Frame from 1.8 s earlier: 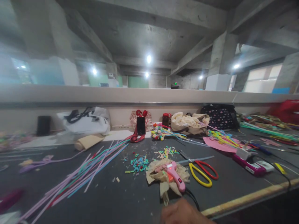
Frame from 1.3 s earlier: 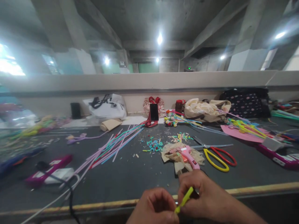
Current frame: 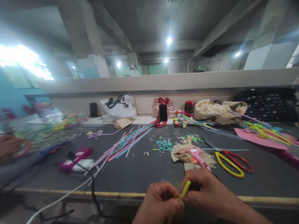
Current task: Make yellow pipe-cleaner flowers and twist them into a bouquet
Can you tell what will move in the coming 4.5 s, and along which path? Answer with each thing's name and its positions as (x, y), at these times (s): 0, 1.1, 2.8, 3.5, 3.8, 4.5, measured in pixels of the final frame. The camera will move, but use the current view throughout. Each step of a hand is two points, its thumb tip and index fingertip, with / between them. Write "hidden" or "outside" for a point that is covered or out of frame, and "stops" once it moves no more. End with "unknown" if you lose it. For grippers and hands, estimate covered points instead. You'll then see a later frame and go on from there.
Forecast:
yellow pipe-cleaner flower bouquet: (182, 195) (187, 198) (198, 207) (184, 198) (192, 204) (179, 189)
left hand: (182, 210)/(179, 207) (188, 212)/(182, 210) outside (185, 210)/(183, 208) outside (182, 196)/(178, 197)
right hand: (187, 201)/(183, 201) (187, 204)/(184, 205) (190, 213)/(191, 219) (186, 200)/(187, 201) (187, 214)/(188, 215) (183, 185)/(181, 188)

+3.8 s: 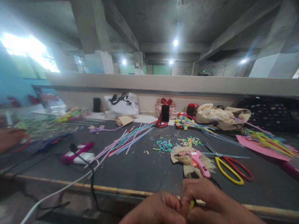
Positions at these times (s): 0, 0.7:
yellow pipe-cleaner flower bouquet: (191, 206) (178, 190)
left hand: outside (180, 198)/(176, 198)
right hand: (185, 215)/(186, 216) (182, 187)/(180, 190)

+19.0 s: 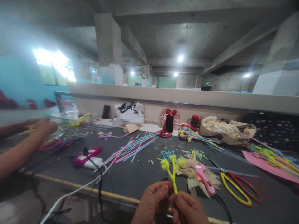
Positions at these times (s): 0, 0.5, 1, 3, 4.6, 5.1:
yellow pipe-cleaner flower bouquet: (173, 176) (168, 181) (171, 182) (166, 199) (181, 205) (178, 192)
left hand: (169, 184)/(173, 187) (171, 190)/(171, 191) (174, 195)/(173, 194) (167, 196)/(167, 197) unknown

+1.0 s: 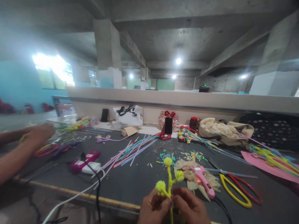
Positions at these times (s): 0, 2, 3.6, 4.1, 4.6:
yellow pipe-cleaner flower bouquet: (170, 187) (164, 204) (180, 210) (176, 196) (173, 164)
left hand: (173, 199)/(171, 199) (165, 201)/(165, 202) unknown
right hand: (174, 196)/(172, 196) (166, 211)/(163, 215) (177, 221)/outside (185, 215)/(173, 203) (250, 172)/(241, 169)

